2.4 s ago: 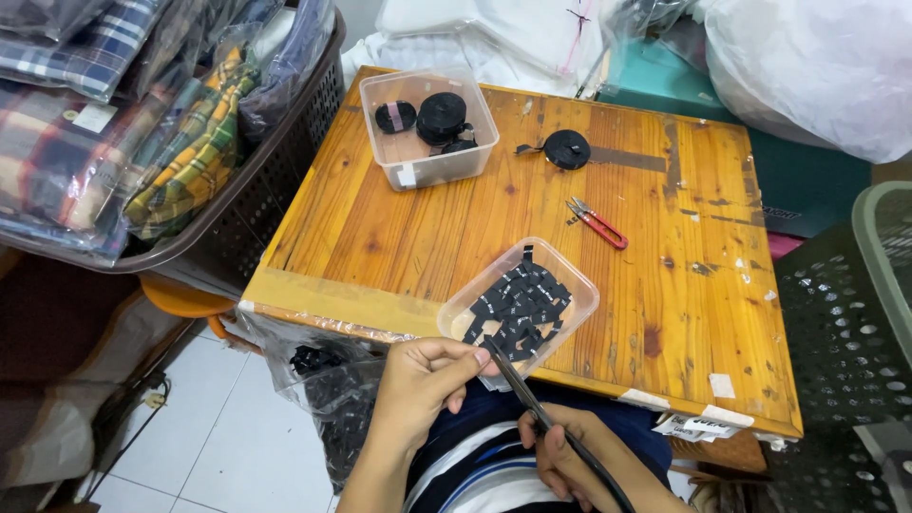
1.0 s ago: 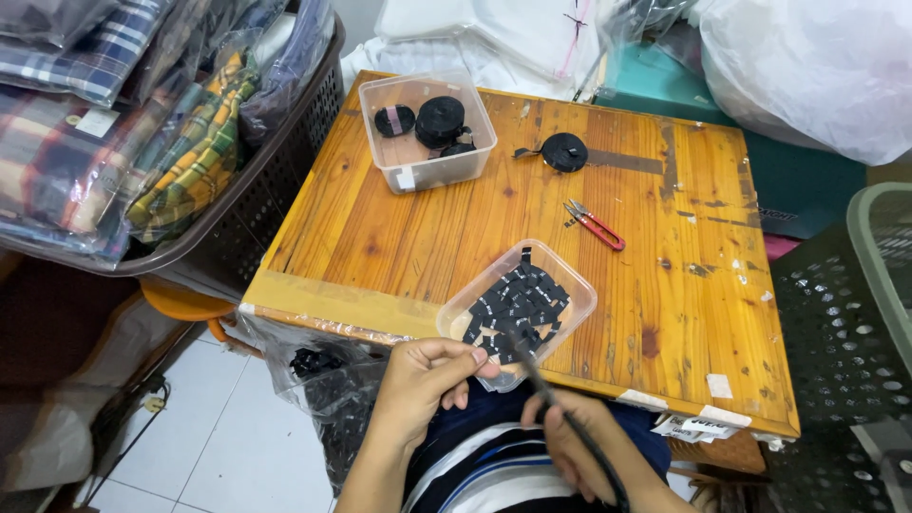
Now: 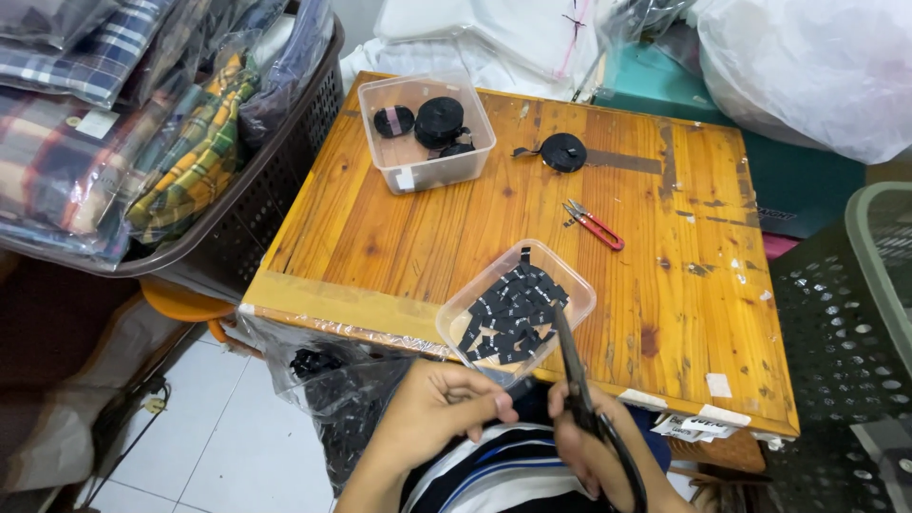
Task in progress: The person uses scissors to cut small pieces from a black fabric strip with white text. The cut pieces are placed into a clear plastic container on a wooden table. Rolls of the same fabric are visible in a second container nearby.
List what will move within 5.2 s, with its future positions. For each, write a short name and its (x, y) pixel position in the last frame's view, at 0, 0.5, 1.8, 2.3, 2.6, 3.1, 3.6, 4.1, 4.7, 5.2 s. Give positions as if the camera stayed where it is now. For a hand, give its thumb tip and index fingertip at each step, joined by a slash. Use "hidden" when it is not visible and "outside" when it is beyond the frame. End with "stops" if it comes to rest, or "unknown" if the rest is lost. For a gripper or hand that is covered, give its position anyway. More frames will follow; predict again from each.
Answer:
large black scissors: (586, 406) (545, 428) (549, 428) (549, 427) (555, 421) (565, 409) (588, 404) (554, 433) stops
black fabric strip with white text: (520, 389) (474, 350) (486, 358) (488, 354) (483, 351) (530, 418) (525, 390) (479, 342) (489, 355) (489, 355)
left hand: (511, 400)/(513, 408) (464, 355)/(473, 353) (485, 356)/(492, 367) (485, 352)/(493, 365) (481, 352)/(488, 362) (534, 409)/(537, 436) (509, 395)/(516, 401) (471, 348)/(474, 345) (487, 360)/(488, 358) (486, 361)/(486, 361)
right hand: (553, 418)/(545, 410) (539, 475)/(515, 452) (533, 430)/(519, 450) (523, 420)/(522, 453) (538, 422)/(518, 441) (527, 416)/(536, 423) (566, 428)/(552, 414) (550, 471)/(525, 453) (549, 440)/(524, 452) (549, 422)/(526, 453)

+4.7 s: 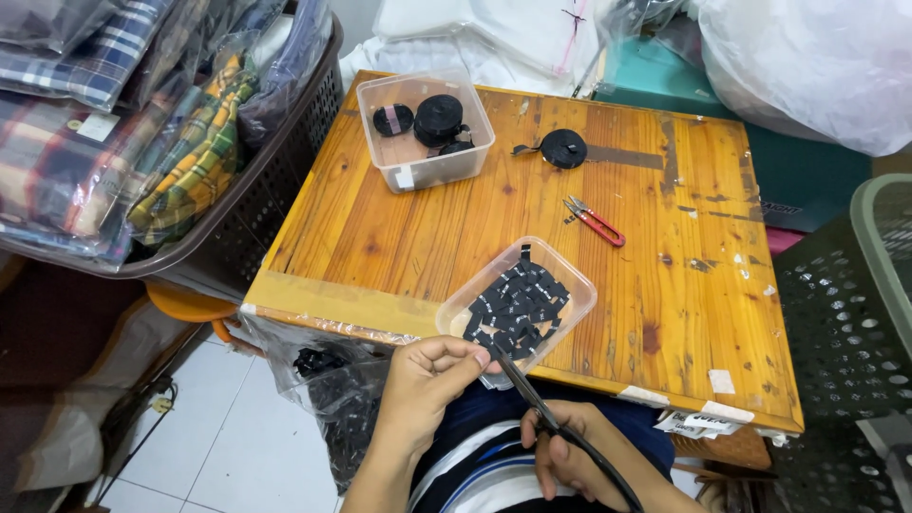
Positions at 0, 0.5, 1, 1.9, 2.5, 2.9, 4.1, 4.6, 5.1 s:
large black scissors: (557, 429) (559, 426) (557, 425) (570, 394) (596, 370) (566, 429) (562, 423) (561, 421) (572, 384)
black fabric strip with white text: (489, 351) (489, 351) (489, 349) (524, 385) (535, 388) (481, 345) (495, 353) (495, 351) (526, 382)
left hand: (487, 356)/(489, 354) (486, 357)/(486, 357) (486, 351)/(486, 356) (524, 395)/(531, 399) (523, 397)/(528, 398) (470, 348)/(474, 352) (491, 356)/(497, 359) (492, 353)/(496, 360) (521, 385)/(529, 392)
right hand: (548, 435)/(525, 448) (548, 418)/(527, 449) (540, 419)/(534, 450) (528, 399)/(530, 401) (558, 369)/(550, 378) (584, 461)/(538, 456) (574, 430)/(547, 450) (547, 424)/(550, 451) (532, 390)/(530, 390)

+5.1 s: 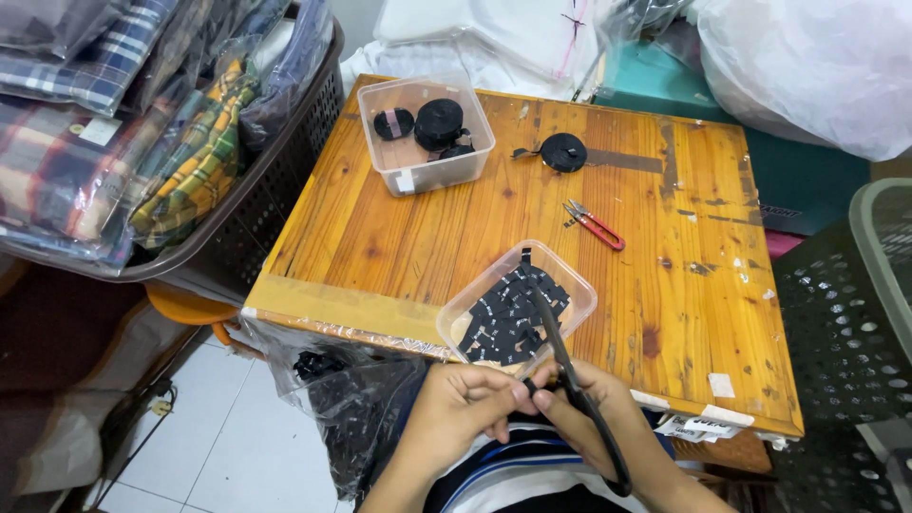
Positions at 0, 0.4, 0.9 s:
large black scissors: (574, 388) (588, 372) (584, 427)
black fabric strip with white text: (529, 386) (537, 385) (499, 360)
left hand: (523, 389)/(531, 396) (529, 398)/(532, 400) (490, 365)/(502, 368)
right hand: (534, 394)/(532, 394) (553, 369)/(548, 385) (571, 478)/(553, 451)

